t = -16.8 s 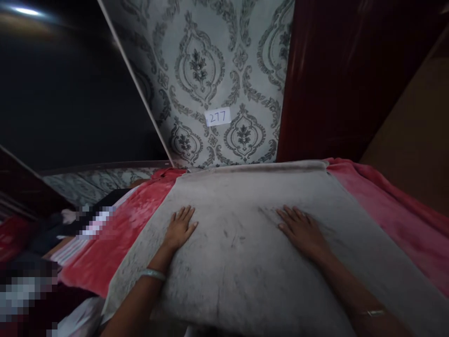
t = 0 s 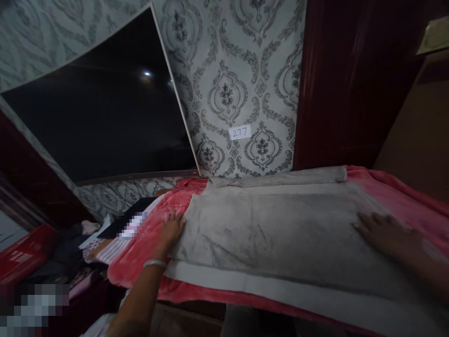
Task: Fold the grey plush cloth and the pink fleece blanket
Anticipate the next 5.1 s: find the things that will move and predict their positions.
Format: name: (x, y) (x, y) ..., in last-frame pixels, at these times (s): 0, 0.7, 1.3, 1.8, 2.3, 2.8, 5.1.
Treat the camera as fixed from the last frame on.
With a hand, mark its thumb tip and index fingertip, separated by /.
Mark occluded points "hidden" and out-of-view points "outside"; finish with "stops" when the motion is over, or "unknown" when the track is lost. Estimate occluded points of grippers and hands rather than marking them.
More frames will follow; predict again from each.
left hand: (187, 220)/(186, 214) (231, 197)/(228, 193) (232, 215)/(231, 207) unknown
right hand: (343, 220)/(342, 211) (337, 198)/(338, 191) (315, 208)/(315, 200) (385, 246)/(390, 234) (404, 253)/(407, 242) (413, 292)/(395, 261) unknown

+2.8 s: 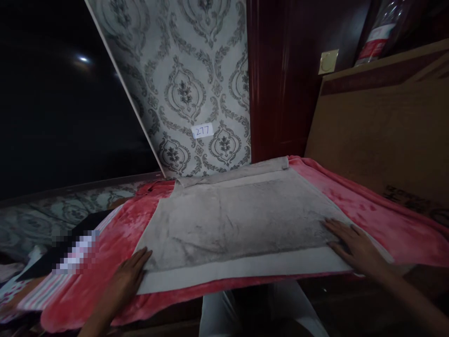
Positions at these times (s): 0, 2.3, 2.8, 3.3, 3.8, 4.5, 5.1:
grey plush cloth: (235, 223) (240, 224) (241, 225) (244, 230) (241, 226) stops
left hand: (140, 271)/(149, 255) (151, 232)/(146, 237) (135, 247)/(132, 256) (137, 260)/(134, 267) (139, 255)/(134, 254) (209, 267)/(216, 251) (220, 275)/(223, 262)

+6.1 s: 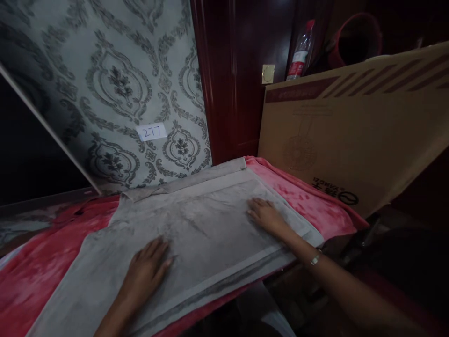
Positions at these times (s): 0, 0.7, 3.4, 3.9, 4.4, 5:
grey plush cloth: (196, 243) (196, 243) (207, 238) (183, 251) (173, 280) (185, 276)
left hand: (167, 258)/(169, 242) (101, 255)/(96, 249) unknown
right hand: (247, 211)/(246, 202) (258, 196)/(259, 191) (258, 181)/(261, 183) (254, 182)/(255, 186) (217, 208)/(219, 206) (213, 226)/(209, 219)

